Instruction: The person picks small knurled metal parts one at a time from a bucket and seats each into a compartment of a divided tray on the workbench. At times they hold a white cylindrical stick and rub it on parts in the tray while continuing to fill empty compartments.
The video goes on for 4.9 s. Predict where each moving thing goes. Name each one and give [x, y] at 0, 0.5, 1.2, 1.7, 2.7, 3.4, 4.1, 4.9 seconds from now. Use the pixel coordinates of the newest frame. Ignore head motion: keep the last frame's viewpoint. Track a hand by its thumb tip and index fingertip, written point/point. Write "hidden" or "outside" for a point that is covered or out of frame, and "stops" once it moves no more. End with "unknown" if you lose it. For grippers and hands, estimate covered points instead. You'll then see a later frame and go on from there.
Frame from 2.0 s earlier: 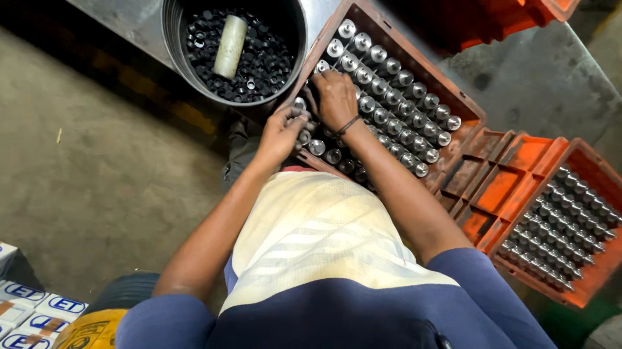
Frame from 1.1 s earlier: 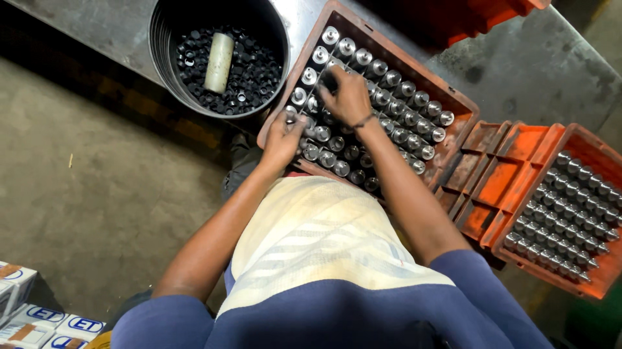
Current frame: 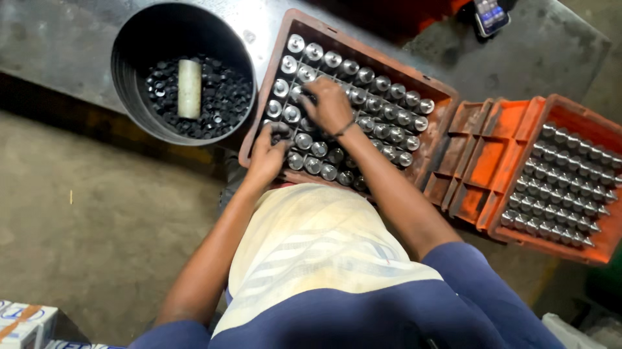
left hand: [286, 143]/[287, 131] [284, 137]/[285, 132] [314, 71]/[303, 62] [307, 53]/[301, 51] [221, 79]/[212, 71] [240, 69]/[243, 73] [294, 114]/[300, 119] [293, 98]/[300, 100]
right hand: [300, 97]/[305, 88] [294, 102]/[300, 88] [323, 87]/[327, 75] [325, 91]/[323, 78] [363, 176]/[365, 170] [344, 157]/[345, 149] [327, 114]/[329, 105] [308, 114]/[310, 104]

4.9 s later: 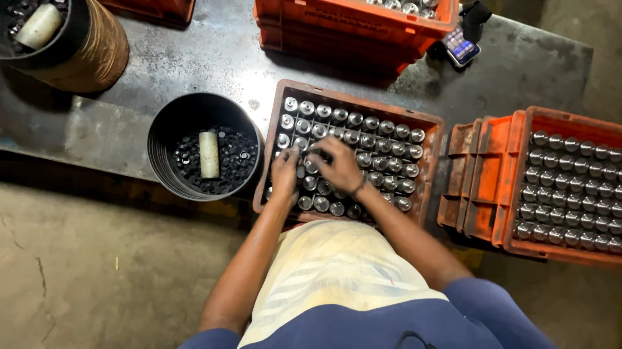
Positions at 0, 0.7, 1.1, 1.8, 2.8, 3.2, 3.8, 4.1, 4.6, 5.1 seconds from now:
left hand: [296, 147]/[303, 148] [300, 152]/[304, 156] [295, 150]/[301, 155] [296, 152]/[303, 157] [305, 159]/[309, 154] [296, 161]/[301, 154] [293, 170]/[296, 167] [298, 166]/[302, 163] [298, 173]/[296, 157] [290, 185]/[297, 180]
right hand: [310, 159]/[310, 150] [325, 139]/[324, 131] [303, 107]/[308, 102] [308, 125]/[311, 115] [327, 106]/[323, 104] [306, 174]/[302, 154] [283, 124]/[286, 102] [283, 108]/[291, 93] [303, 178]/[299, 169] [291, 100]/[284, 97]

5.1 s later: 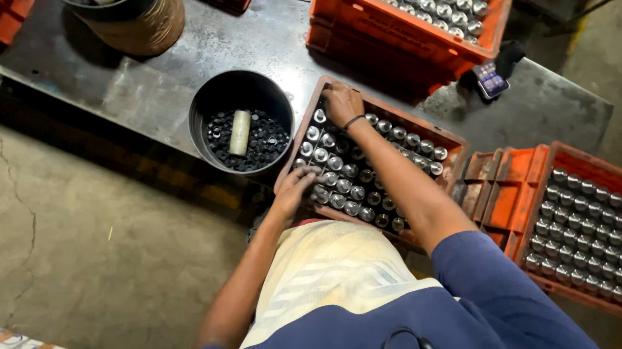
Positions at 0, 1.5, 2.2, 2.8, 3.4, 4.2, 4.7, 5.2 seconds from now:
left hand: [312, 176]/[319, 174] [261, 118]/[256, 117] [377, 213]/[375, 217] [400, 194]/[407, 193] [379, 212]/[391, 205] [397, 190]/[394, 192] [412, 186]/[398, 174] [411, 162]/[405, 158]
right hand: [327, 97]/[321, 93] [390, 212]/[390, 205] [387, 216]/[390, 210] [430, 203]/[424, 197] [419, 198]/[419, 195] [412, 203]/[420, 197] [434, 193]/[428, 188] [427, 187]/[421, 183]

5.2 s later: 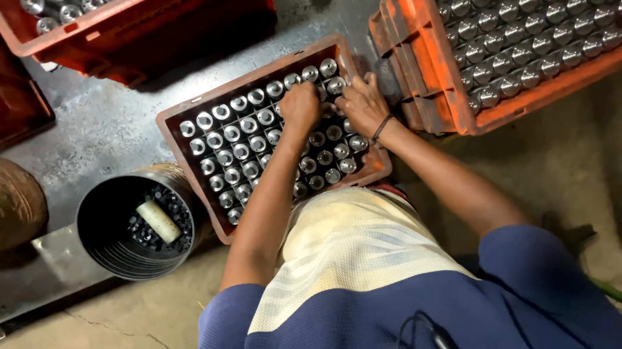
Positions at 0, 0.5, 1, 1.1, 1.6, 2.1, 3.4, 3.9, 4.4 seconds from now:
left hand: [318, 93]/[311, 94] [322, 99]/[314, 93] [321, 95]/[322, 86] [322, 99]/[327, 89] [329, 118]/[328, 106] [331, 130]/[329, 116] [188, 198]/[190, 198] [197, 175]/[194, 163] [310, 135]/[303, 125]
right hand: [349, 105]/[341, 106] [343, 104]/[336, 101] [345, 148]/[345, 135] [346, 145]/[345, 133] [346, 147]/[345, 135] [346, 146]/[345, 136] [347, 145]/[347, 139] [327, 147]/[324, 141] [323, 111]/[322, 106]

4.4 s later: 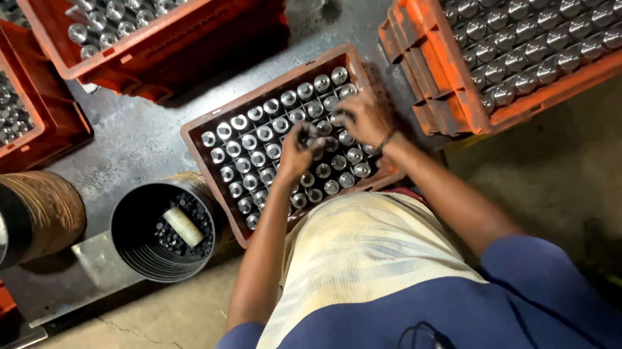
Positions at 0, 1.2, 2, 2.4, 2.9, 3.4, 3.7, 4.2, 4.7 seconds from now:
left hand: [323, 141]/[317, 132] [324, 78]/[306, 76] [187, 218]/[171, 211] [202, 203]/[201, 196] [181, 201]/[179, 202] [205, 181]/[208, 180] [315, 158]/[312, 152] [317, 166]/[314, 153] [312, 163]/[318, 150]
right hand: [336, 118]/[335, 113] [333, 72]/[330, 70] [361, 123]/[370, 98] [361, 123]/[369, 97] [361, 123]/[369, 97] [329, 146]/[330, 127] [318, 143]/[305, 152] [322, 161]/[317, 158] [328, 159]/[323, 154]

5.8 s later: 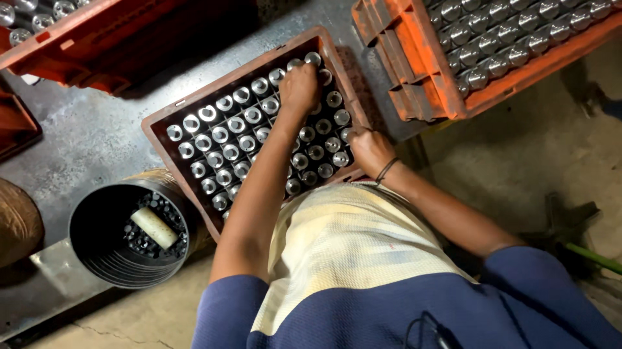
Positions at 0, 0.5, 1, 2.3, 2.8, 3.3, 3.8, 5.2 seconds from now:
white cylindrical stick: [155, 228] [155, 228] [155, 228] [155, 228] [155, 228] [155, 228] [141, 219] [347, 142]
left hand: [322, 72]/[311, 74] [322, 73]/[314, 65] [321, 74]/[311, 62] [334, 145]/[328, 139] [325, 135]/[325, 137] [328, 131]/[328, 132] [152, 206]/[139, 212] [197, 180]/[165, 173]
right hand: [359, 143]/[356, 142] [350, 137]/[348, 132] [358, 135]/[347, 127] [351, 164]/[352, 154] [343, 161]/[345, 156] [339, 158]/[339, 154] [342, 146]/[341, 141] [347, 148]/[334, 114]

